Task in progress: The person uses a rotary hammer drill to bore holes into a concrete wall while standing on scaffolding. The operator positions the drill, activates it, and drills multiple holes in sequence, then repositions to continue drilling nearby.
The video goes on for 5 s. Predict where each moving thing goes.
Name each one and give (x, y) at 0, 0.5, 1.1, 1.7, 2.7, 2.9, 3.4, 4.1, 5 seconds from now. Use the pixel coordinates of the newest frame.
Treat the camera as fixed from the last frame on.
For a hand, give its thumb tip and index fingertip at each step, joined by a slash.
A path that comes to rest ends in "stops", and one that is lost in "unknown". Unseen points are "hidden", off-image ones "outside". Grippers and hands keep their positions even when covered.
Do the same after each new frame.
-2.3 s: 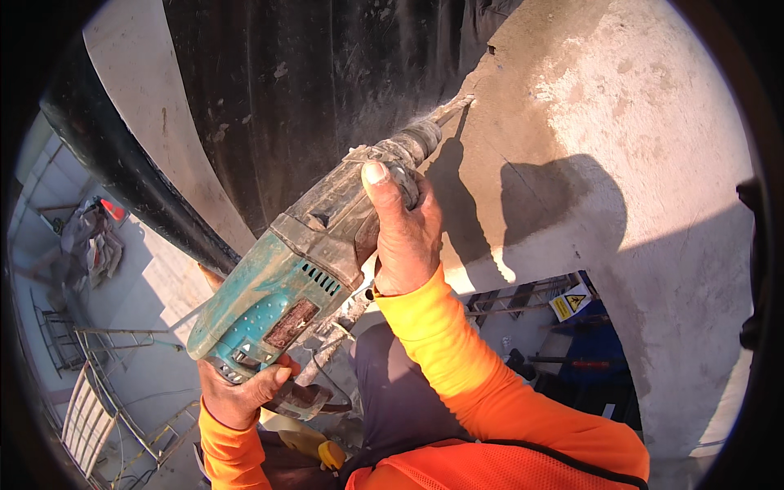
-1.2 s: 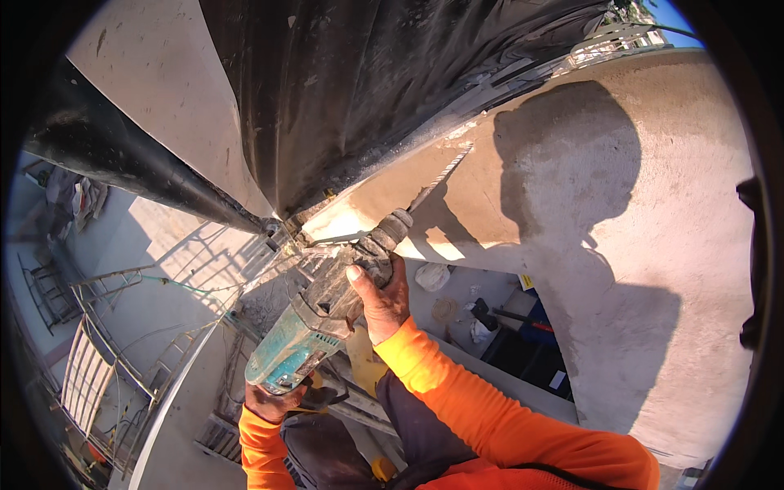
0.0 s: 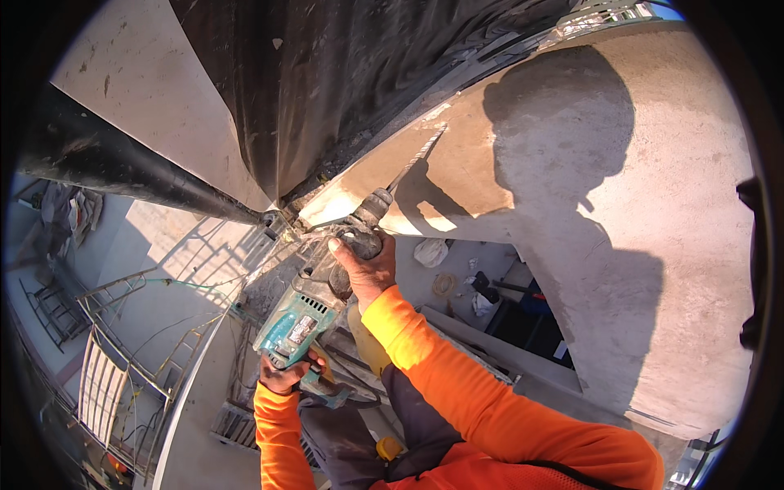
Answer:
teal and grey rotary hammer drill: (323, 282) (327, 282) (305, 318) (312, 369) (332, 361) (336, 352) (340, 348) (336, 343) (337, 327)
left hand: (303, 367)/(300, 333) (297, 369)/(306, 342) (287, 399)/(287, 365) (317, 457)/(298, 429) (322, 437)/(301, 415) (327, 427)/(310, 412) (330, 417)/(307, 407) (312, 430)/(285, 405) (313, 407)/(298, 389)
right hand: (333, 241)/(366, 229) (333, 246)/(359, 232) (313, 286)/(328, 267) (332, 334)/(320, 327) (351, 324)/(345, 304) (348, 320)/(338, 306) (345, 320)/(339, 306) (354, 321)/(353, 278) (362, 291)/(357, 255)

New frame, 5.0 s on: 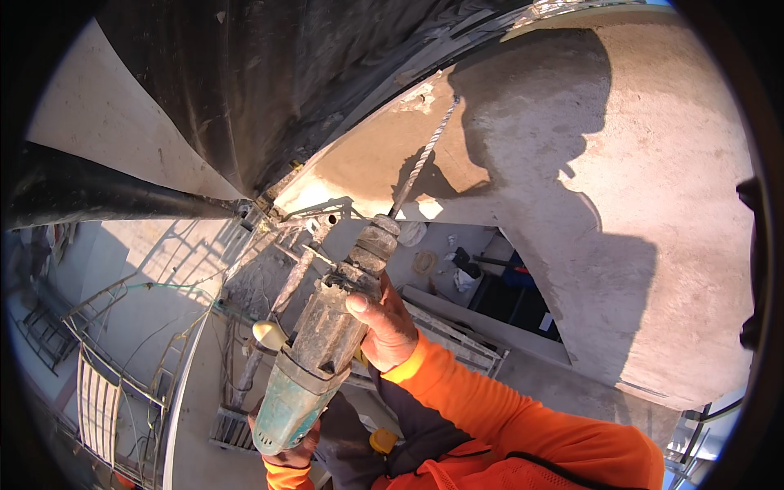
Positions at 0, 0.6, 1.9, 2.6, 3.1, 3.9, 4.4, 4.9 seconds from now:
teal and grey rotary hammer drill: (328, 333) (326, 328) (327, 316) (323, 314) (324, 311) (325, 310) (367, 207) (357, 278)
left hand: (312, 414)/(294, 398) (310, 431)/(277, 404) (286, 405)/(292, 384) (316, 411)/(299, 386) (315, 409)/(305, 381) (320, 409)/(304, 382) (359, 335)/(344, 302) (355, 401)/(338, 378)
right hand: (354, 299)/(342, 256) (357, 290)/(345, 248) (366, 263)/(352, 237) (361, 262)/(350, 240) (358, 260)/(349, 242) (361, 254)/(353, 241) (401, 142)/(384, 145) (384, 217)/(355, 221)

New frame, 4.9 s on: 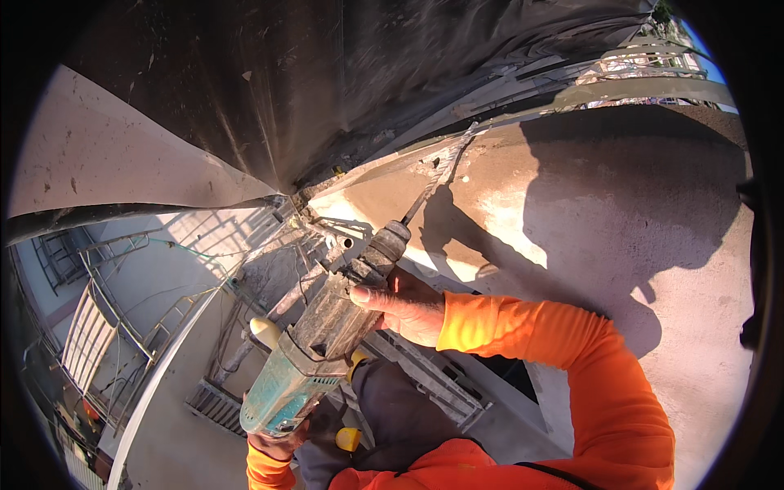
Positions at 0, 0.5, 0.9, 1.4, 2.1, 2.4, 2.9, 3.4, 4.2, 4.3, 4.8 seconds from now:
teal and grey rotary hammer drill: (333, 323) (294, 356) (285, 329) (276, 310) (268, 295) (271, 292) (262, 291) (265, 288) stops
left hand: (309, 416)/(300, 394) (270, 437)/(256, 408) (249, 409)/(240, 379) (233, 393)/(228, 369) (205, 380)/(209, 351) (209, 376)/(207, 347) (199, 372)/(198, 335) (198, 371)/(196, 336) (205, 374)/(206, 347) (205, 372)/(207, 344) (211, 378)/(212, 345)
right hand: (355, 290)/(342, 277) (303, 335)/(306, 309) (305, 305)/(313, 277) (307, 281)/(317, 258) (300, 263)/(304, 245) (300, 263)/(304, 240) (300, 262)/(305, 234) (306, 256)/(306, 231) (306, 255)/(304, 234) (306, 255)/(305, 234) (307, 258)/(313, 236)

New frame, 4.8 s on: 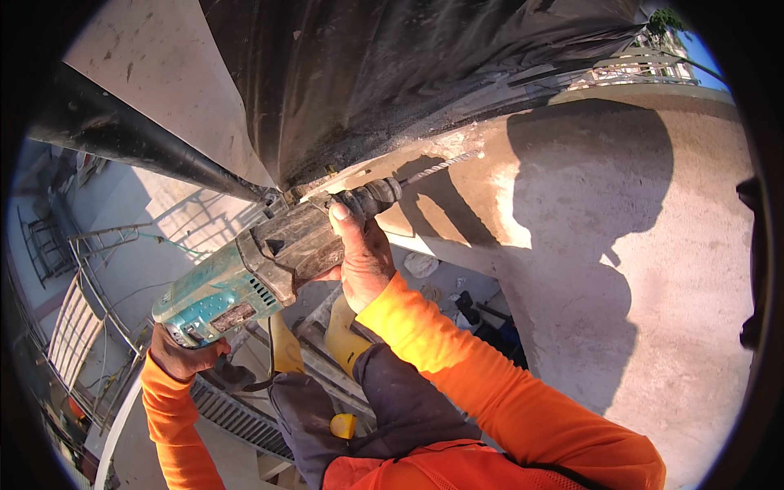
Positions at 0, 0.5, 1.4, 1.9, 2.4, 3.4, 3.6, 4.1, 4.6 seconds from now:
teal and grey rotary hammer drill: (289, 249) (291, 250) (299, 262) (303, 270) (295, 290) (287, 299) (283, 293) (282, 259) (286, 248)
left hand: (214, 350)/(217, 314) (218, 348)/(221, 319) (237, 352)/(239, 322) (249, 358)/(246, 332) (238, 372)/(238, 343) (231, 360)/(228, 337) (231, 346)/(226, 322) (243, 307)/(238, 286) (257, 307)/(253, 290)
right hand: (340, 207)/(335, 199) (341, 209)/(336, 196) (332, 226)/(339, 213) (343, 228)/(347, 209) (326, 250)/(335, 226) (310, 268)/(322, 239) (300, 276)/(313, 240) (298, 246)/(298, 223) (313, 231)/(304, 211)

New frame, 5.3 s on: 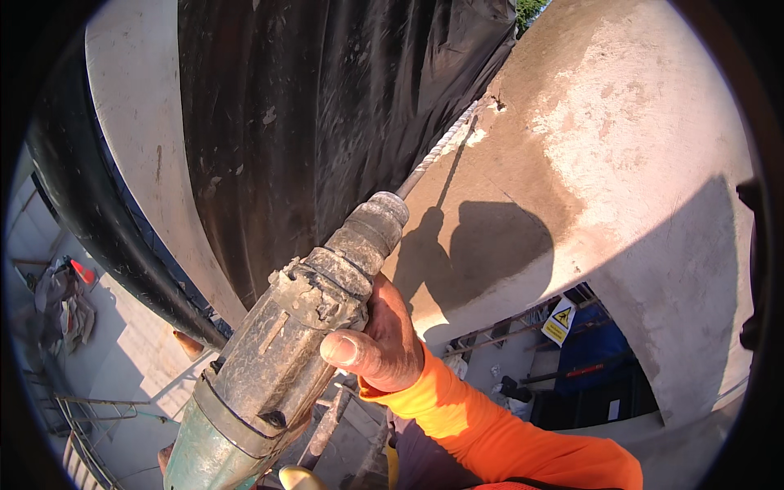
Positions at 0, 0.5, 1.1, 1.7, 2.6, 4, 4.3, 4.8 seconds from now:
teal and grey rotary hammer drill: (272, 361) (311, 326) (256, 303) (281, 276) (292, 284) (302, 319) (299, 312) (302, 324)
left hand: (221, 448)/(205, 417) (214, 435)/(198, 403) (191, 431)/(172, 394) outside/(92, 423) outside/(187, 471) outside/(161, 475) outside/(166, 475) outside
right hand: (327, 342)/(311, 265) (375, 279)/(351, 237) (396, 217)/(344, 180) (452, 119)/(364, 153) (417, 143)/(362, 185) (403, 176)/(368, 224) (406, 168)/(371, 222) (401, 179)/(370, 224)

